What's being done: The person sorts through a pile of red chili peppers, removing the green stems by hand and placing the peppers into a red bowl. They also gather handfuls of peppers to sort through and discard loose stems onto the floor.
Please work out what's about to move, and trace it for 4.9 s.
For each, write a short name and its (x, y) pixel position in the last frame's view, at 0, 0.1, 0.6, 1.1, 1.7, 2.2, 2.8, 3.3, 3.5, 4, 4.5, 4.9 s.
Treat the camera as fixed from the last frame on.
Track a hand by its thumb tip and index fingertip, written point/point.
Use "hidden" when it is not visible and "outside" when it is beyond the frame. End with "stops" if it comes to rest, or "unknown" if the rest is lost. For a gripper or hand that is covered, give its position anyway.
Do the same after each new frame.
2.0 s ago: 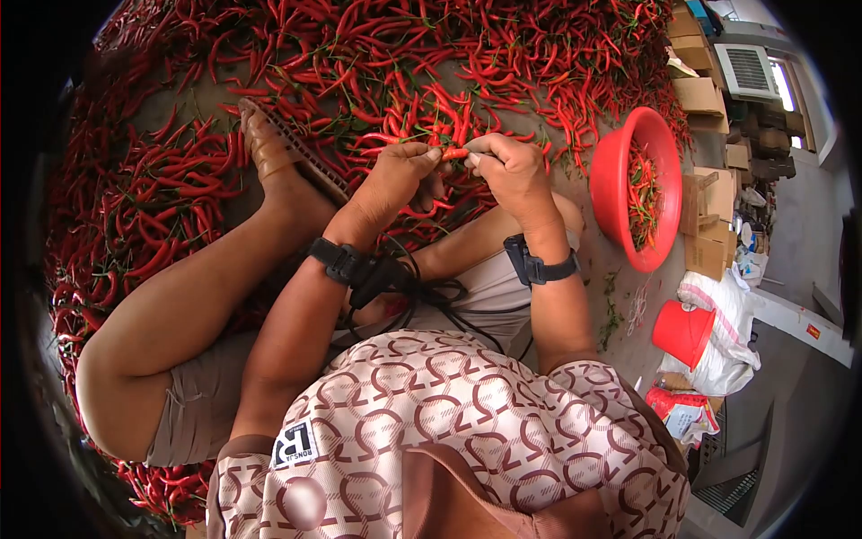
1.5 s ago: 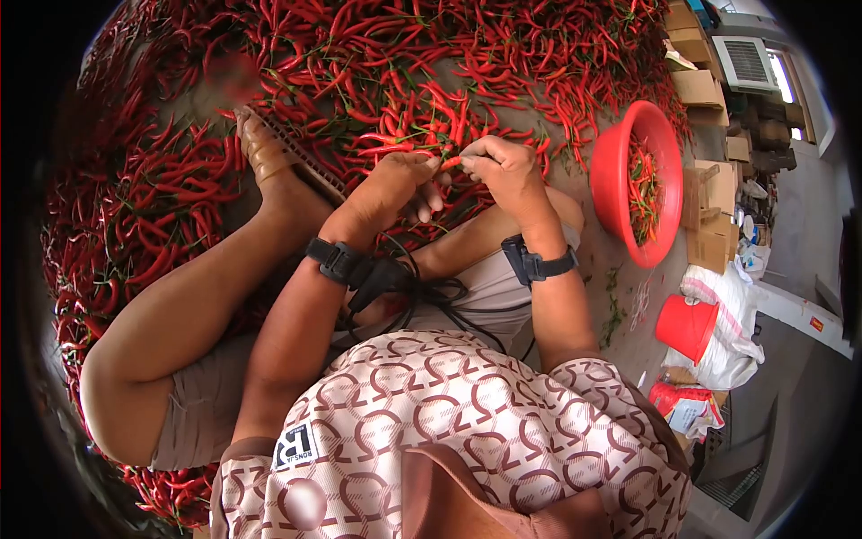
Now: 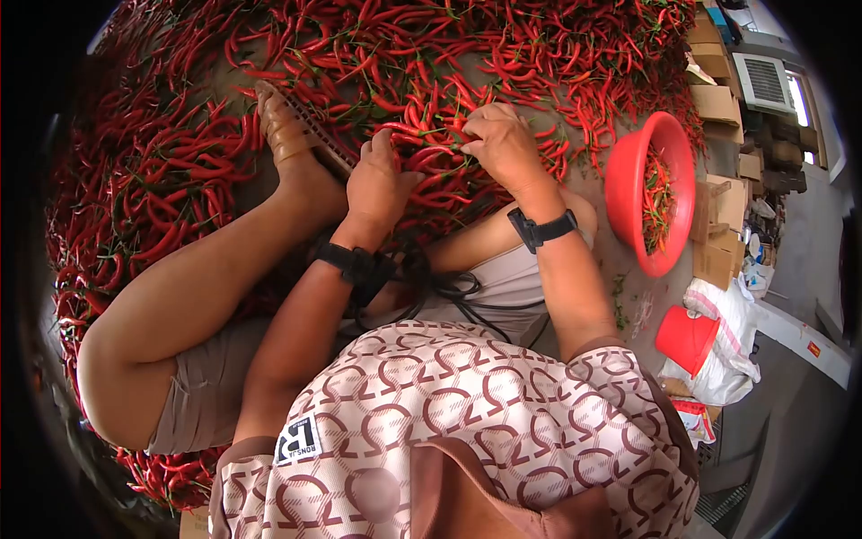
small red chili piece: hidden hidden (524, 114) (569, 114) hidden hidden hidden hidden hidden hidden hidden hidden
bunch of green stems and leaves: hidden hidden hidden hidden hidden (353, 99) (309, 79) (300, 94) (304, 92) (307, 91) stops
left hand: (417, 175)/(388, 133) (415, 172)/(388, 132) (427, 145)/(422, 120) (444, 132)/(442, 128) (407, 150)/(408, 147) (350, 103)/(348, 104) (306, 85)/(308, 78) (299, 98)/(299, 94) (301, 97)/(301, 93) (303, 95)/(304, 93) stops
right hand: (468, 145)/(473, 130) (471, 140)/(478, 129) (517, 121)/(522, 115) (562, 114)/(562, 109) (493, 156)/(494, 151) (486, 139)/(489, 134) (458, 165)/(449, 158) (380, 110)/(383, 103) (377, 111)/(375, 100) (397, 76)/(395, 75) (371, 114)/(363, 102) (393, 88)/(397, 90)

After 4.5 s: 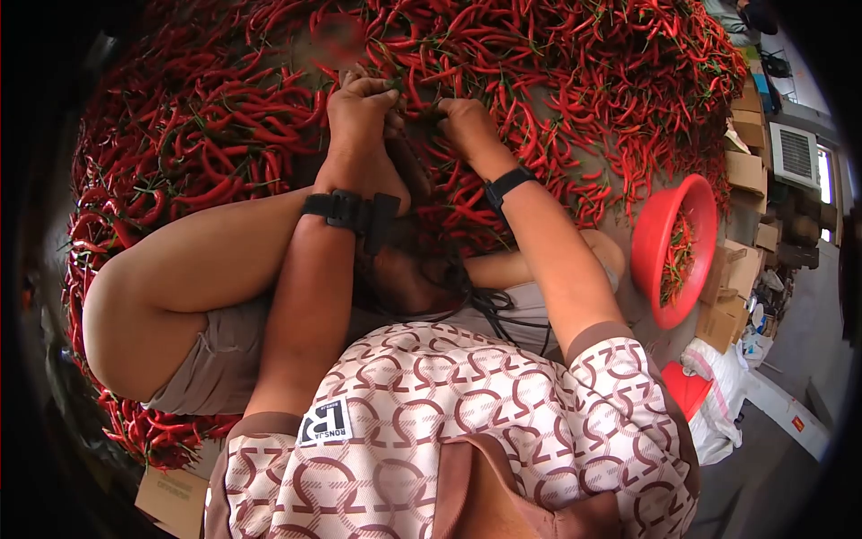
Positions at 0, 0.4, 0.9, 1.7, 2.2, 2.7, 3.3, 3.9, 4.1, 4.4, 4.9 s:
bunch of green stems and leaves: (396, 85) (400, 87) (447, 107) (674, 310) hidden hidden hidden hidden hidden hidden hidden
red chili pepper: hidden (444, 87) (425, 77) hidden hidden hidden hidden hidden hidden hidden hidden
handful of red chili peppers: hidden hidden hidden (510, 159) (510, 159) (510, 159) (510, 159) (512, 147) (501, 135) (505, 141) (538, 139)
left hand: (394, 91)/(396, 88) (395, 91)/(397, 89) (435, 111)/(433, 105) (443, 121)/(439, 116) (466, 221)/(481, 152) (479, 197)/(473, 137) (475, 208)/(465, 141) (490, 216)/(475, 133) (488, 220)/(471, 137) (496, 217)/(480, 129) (524, 214)/(529, 126)
right hand: (443, 123)/(438, 110) (474, 104)/(475, 107) (464, 105)/(461, 97) (675, 311)/(672, 310) (641, 289)/(640, 301) (582, 192)/(592, 198) (567, 152)/(574, 159) (541, 132)/(528, 136) (526, 140)/(516, 141) (524, 148)/(513, 142) (569, 161)/(562, 141)

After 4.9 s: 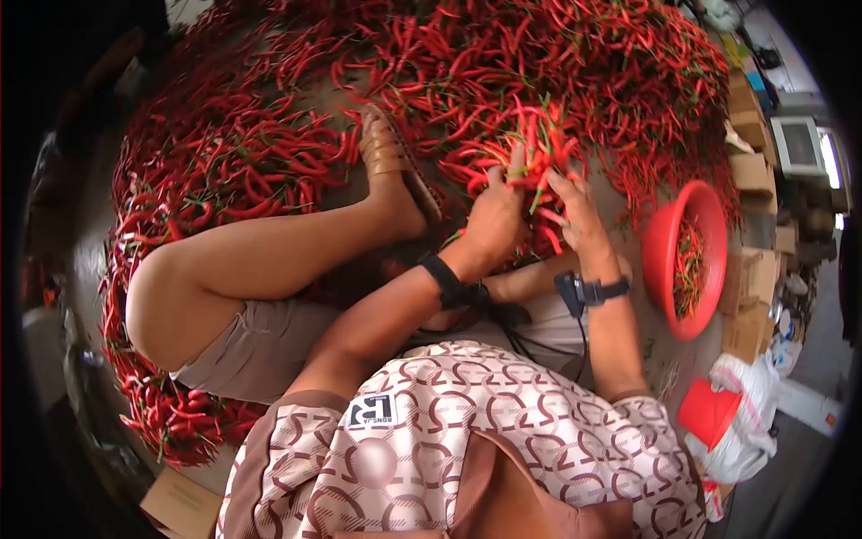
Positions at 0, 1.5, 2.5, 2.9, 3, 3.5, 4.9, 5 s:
handful of red chili peppers: (529, 159) (106, 397) hidden hidden hidden hidden hidden hidden
left hand: (524, 226)/(517, 145) (114, 445)/(84, 452) (463, 262)/(458, 261) (473, 252)/(466, 244) (481, 240)/(474, 229) (484, 269)/(476, 245) (512, 114)/(515, 85) (503, 105)/(497, 77)
right hand: (554, 171)/(549, 157) (53, 362)/(39, 319) (544, 255)/(548, 246) (504, 238)/(515, 224) (510, 207)/(513, 201) (509, 249)/(514, 238) (545, 125)/(552, 108) (570, 131)/(571, 119)

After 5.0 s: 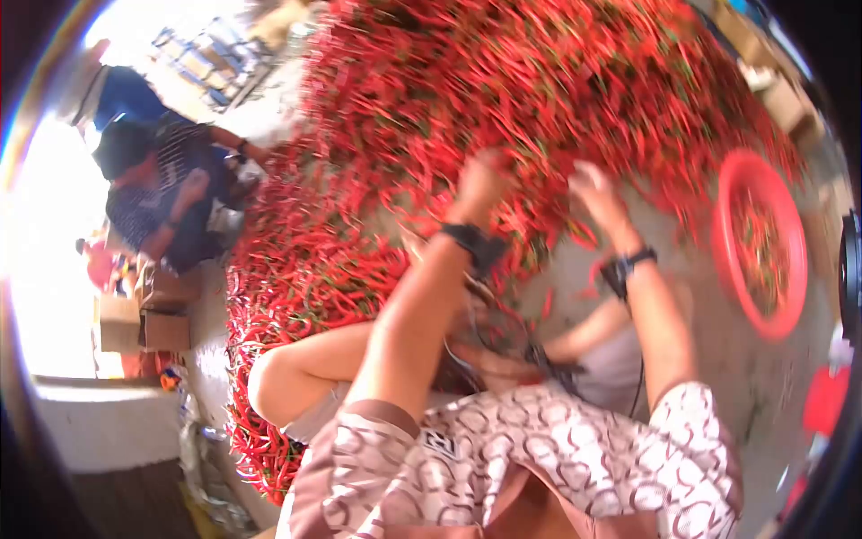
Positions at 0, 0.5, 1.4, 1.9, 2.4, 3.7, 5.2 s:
yellow-green chili pepper: hidden hidden hidden (518, 179) (518, 179) (514, 180) (581, 194)
left hand: (509, 186)/(497, 163) (446, 214)/(423, 200) (470, 196)/(451, 186) (466, 196)/(458, 189) (466, 199)/(456, 188) (470, 194)/(468, 186) (468, 198)/(469, 193)
right hand: (572, 183)/(574, 169) (605, 211)/(612, 215) (565, 153)/(565, 163) (539, 173)/(552, 172) (547, 176)/(556, 178) (527, 186)/(529, 176) (600, 179)/(578, 163)

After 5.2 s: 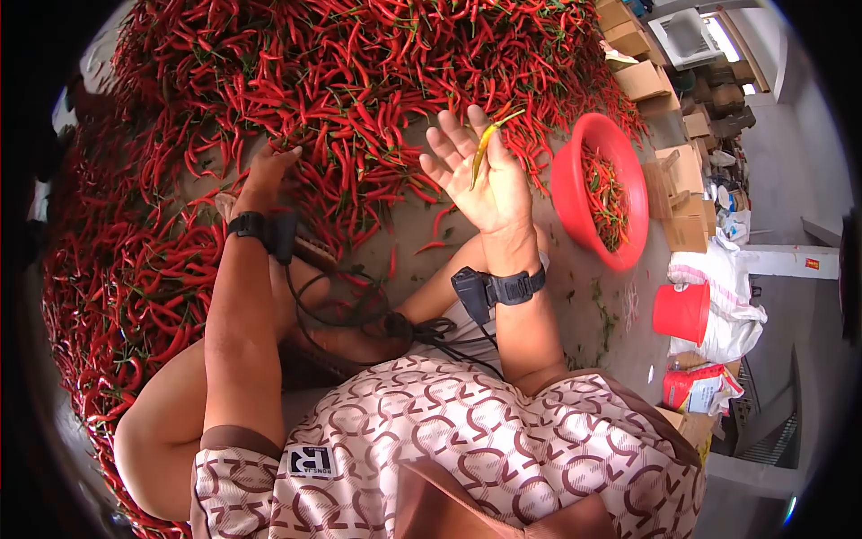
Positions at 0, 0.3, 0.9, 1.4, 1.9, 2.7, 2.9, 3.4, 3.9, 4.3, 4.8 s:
handful of red chili peppers: hidden hidden hidden (349, 139) (349, 139) (341, 94) (334, 101) (350, 100) (415, 103) (400, 104) (68, 175)
left hand: (297, 148)/(296, 142) (297, 149)/(296, 143) (302, 157)/(293, 141) (312, 167)/(286, 144) (315, 158)/(291, 134) (353, 133)/(326, 108) (347, 139)/(315, 115) (373, 152)/(339, 113) (432, 180)/(406, 115) (415, 188)/(388, 124) (193, 198)/(65, 206)
right hand: (497, 130)/(473, 109) (494, 162)/(479, 156) (463, 164)/(466, 158) (404, 172)/(412, 134) (390, 123)/(388, 128) (367, 100)/(367, 104) (365, 105)/(363, 109) (369, 116)/(360, 109) (448, 133)/(425, 111) (437, 123)/(408, 103) (207, 86)/(174, 71)

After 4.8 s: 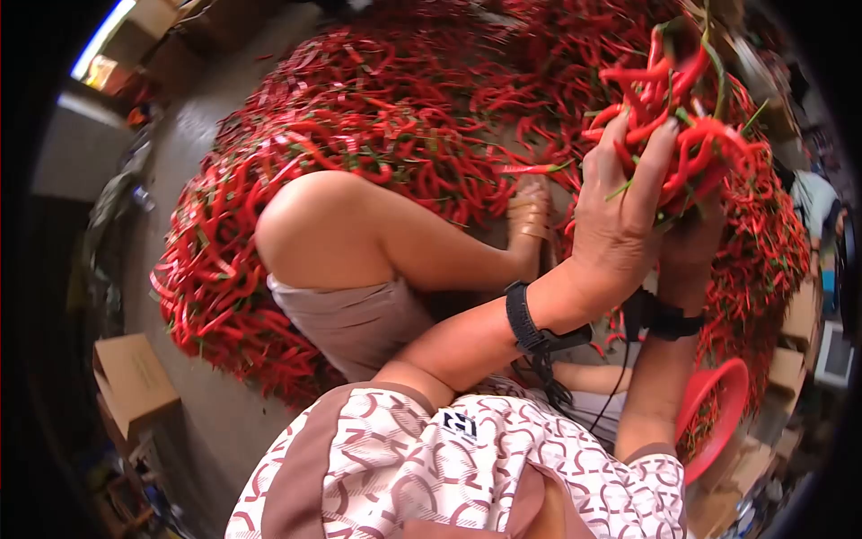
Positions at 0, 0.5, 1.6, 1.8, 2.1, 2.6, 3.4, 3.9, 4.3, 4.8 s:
handful of red chili peppers: (673, 121) (145, 156) hidden hidden hidden hidden hidden hidden hidden hidden
left hand: (660, 200)/(667, 127) (181, 165)/(129, 167) (574, 271)/(577, 253) (575, 270)/(579, 255) (579, 275)/(594, 260) (605, 283)/(602, 248) (604, 263)/(594, 229) (605, 261)/(609, 233) (582, 192)/(570, 177) (646, 228)/(639, 228)
right hand: (708, 181)/(681, 134) (238, 101)/(240, 62) (622, 324)/(638, 321) (613, 316)/(632, 312) (632, 294)/(638, 291) (622, 254)/(628, 251) (647, 298)/(653, 303) (638, 285)/(642, 276) (666, 264)/(664, 269) (657, 227)/(654, 222)

